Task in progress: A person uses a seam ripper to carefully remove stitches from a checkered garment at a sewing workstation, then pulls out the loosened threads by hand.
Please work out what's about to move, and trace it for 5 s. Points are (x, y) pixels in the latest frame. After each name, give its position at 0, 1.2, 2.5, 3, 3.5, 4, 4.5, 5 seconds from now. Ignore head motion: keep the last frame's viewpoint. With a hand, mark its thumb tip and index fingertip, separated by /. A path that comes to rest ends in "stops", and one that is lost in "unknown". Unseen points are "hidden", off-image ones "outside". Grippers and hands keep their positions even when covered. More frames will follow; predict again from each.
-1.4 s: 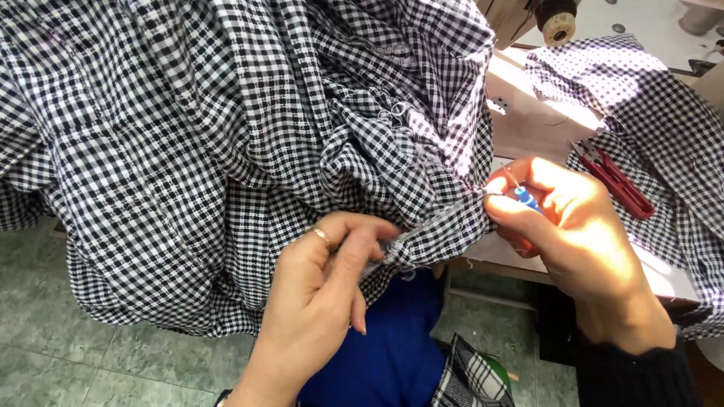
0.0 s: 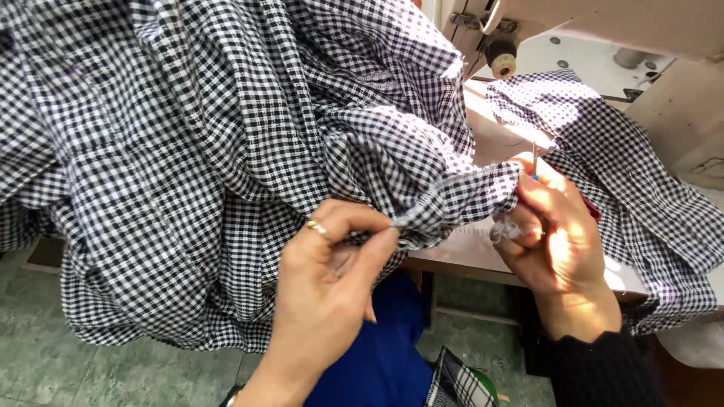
black-and-white checkered garment: (232, 158) (184, 127) stops
blue seam ripper: (535, 175) (543, 300) outside (475, 380) (545, 348) (511, 378) (555, 354) (534, 394)
clump of white threads: (505, 230) (484, 318) outside (386, 376) (451, 358) (445, 371) (470, 364) (462, 402)
left hand: (392, 235)/(393, 242) (340, 341)/(334, 317) (319, 346)/(329, 322) outside/(408, 348) outside/(408, 398) outside/(425, 334) (404, 386)/(382, 323) outside/(478, 374)
right hand: (522, 183)/(519, 177) (532, 248)/(484, 256) outside outside/(397, 351) (475, 323)/(479, 325) (448, 387)/(446, 336) (486, 340)/(483, 347) (475, 388)/(458, 393)

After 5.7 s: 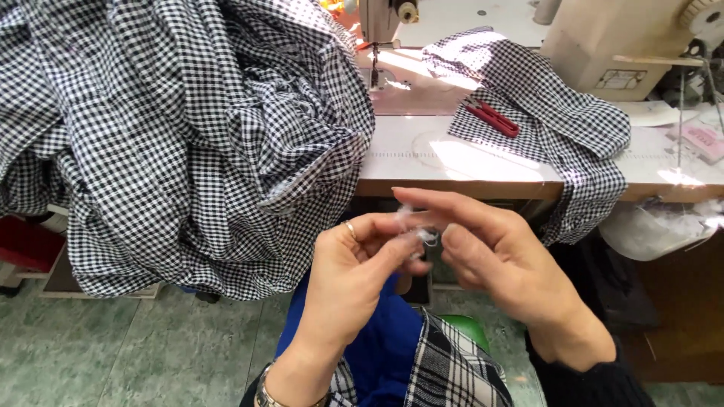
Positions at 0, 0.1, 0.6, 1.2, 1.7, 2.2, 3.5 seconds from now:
blue seam ripper: (472, 227) (478, 228) (512, 232) (519, 239) (525, 245) (522, 239) (502, 241)
clump of white threads: (416, 230) (428, 232) (444, 222) (426, 208) (436, 213) (450, 221) (456, 227)
left hand: (416, 236)/(419, 227) (424, 241)/(429, 249) (447, 214)/(459, 202) (429, 199)/(434, 193) (440, 204)/(442, 198) (455, 213)/(459, 210) (458, 220)/(461, 216)
right hand: (444, 230)/(401, 188) (467, 218)/(420, 182) (473, 222)/(459, 221) (560, 189)/(528, 183) (489, 239)/(465, 221) (488, 232)/(473, 226) (495, 242)/(476, 235)

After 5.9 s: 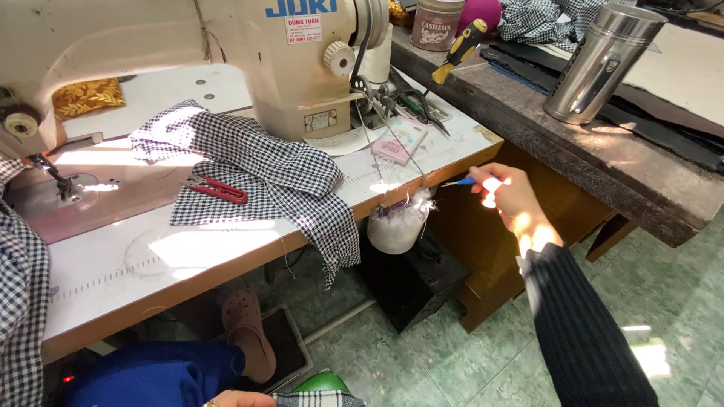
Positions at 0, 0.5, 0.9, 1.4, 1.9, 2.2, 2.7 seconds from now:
black-and-white checkered garment: (16, 294) (16, 294) (16, 294) outside outside outside outside
blue seam ripper: (465, 182) (422, 262) (313, 301) (141, 283) (19, 284) outside outside
right hand: (472, 171)/(467, 178) (438, 267)/(426, 256) (318, 303)/(297, 291) (108, 290)/(102, 320) outside outside outside

